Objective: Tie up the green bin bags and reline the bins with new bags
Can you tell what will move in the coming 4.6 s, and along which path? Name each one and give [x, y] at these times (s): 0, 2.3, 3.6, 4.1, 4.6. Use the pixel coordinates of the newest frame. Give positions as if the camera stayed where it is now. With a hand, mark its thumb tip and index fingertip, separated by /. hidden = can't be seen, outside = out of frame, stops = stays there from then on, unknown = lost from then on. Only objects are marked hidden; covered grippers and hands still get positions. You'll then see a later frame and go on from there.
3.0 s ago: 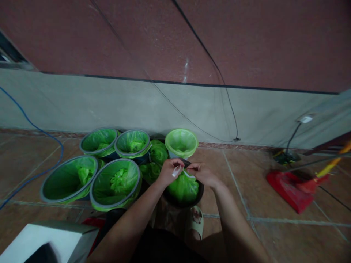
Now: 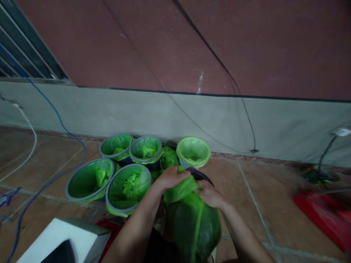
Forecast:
filled green bin bag with white drawstring: [192, 218] [167, 149] stops
new empty green bin bag: hidden [161, 161] hidden hidden [208, 166]
left hand: [190, 176]/[181, 182] [165, 181]/[163, 182] [174, 177]/[165, 170] [169, 181]/[169, 182] [184, 162]/[192, 174]
right hand: [191, 192]/[193, 197] [163, 155]/[164, 157] unknown

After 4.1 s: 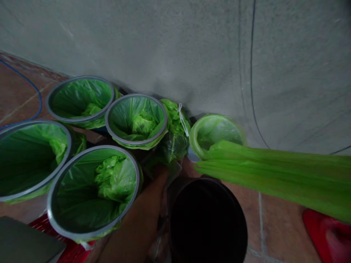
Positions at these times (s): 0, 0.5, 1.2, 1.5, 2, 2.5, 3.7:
left hand: [166, 170]/[166, 170] [253, 229]/[244, 238] unknown

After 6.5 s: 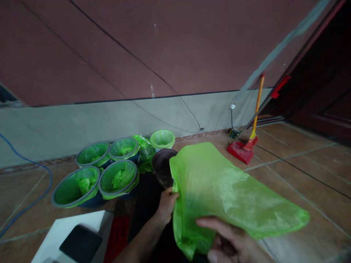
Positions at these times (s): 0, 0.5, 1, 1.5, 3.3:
new empty green bin bag: [219, 194] [189, 205] [190, 209] [189, 205] [217, 205]
left hand: [181, 197]/[182, 193] [161, 206]/[165, 193] [157, 195]/[159, 186] [150, 188]/[149, 178] [160, 204]/[169, 187]
right hand: [207, 249]/[195, 221] [206, 206]/[209, 193] [220, 191]/[216, 192] [224, 191]/[219, 193] [265, 184]/[263, 186]

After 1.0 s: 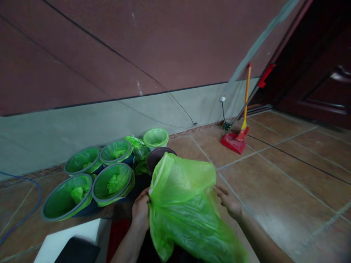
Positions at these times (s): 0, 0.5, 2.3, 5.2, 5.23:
new empty green bin bag: [186, 208] [185, 204] [212, 203] [155, 166] [152, 163]
left hand: [152, 199]/[154, 188] [143, 193]/[141, 182] [153, 211]/[161, 190] [128, 164]/[130, 160] [127, 160]/[129, 156]
right hand: [215, 187]/[211, 187] [219, 186]/[214, 188] [257, 175]/[255, 178] [180, 158]/[176, 157] [177, 153]/[174, 152]

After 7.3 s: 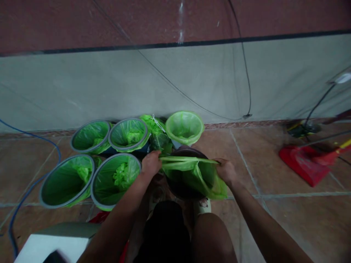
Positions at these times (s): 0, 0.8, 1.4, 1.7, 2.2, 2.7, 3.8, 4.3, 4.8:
new empty green bin bag: [192, 175] [196, 175] [194, 181] [192, 181] [191, 182] [193, 179] [188, 174] [189, 176] [190, 176]
dark brown round bin: [188, 174] [188, 174] [188, 174] [188, 174] [188, 174] [188, 171] [188, 172] [195, 179] [200, 187]
left hand: [160, 161]/[162, 155] [186, 188]/[188, 195] [178, 173]/[173, 173] [169, 174]/[167, 160] [169, 169]/[167, 158] [177, 161]/[175, 157] [169, 160]/[168, 165] [167, 179]/[163, 174] [171, 192]/[169, 187]

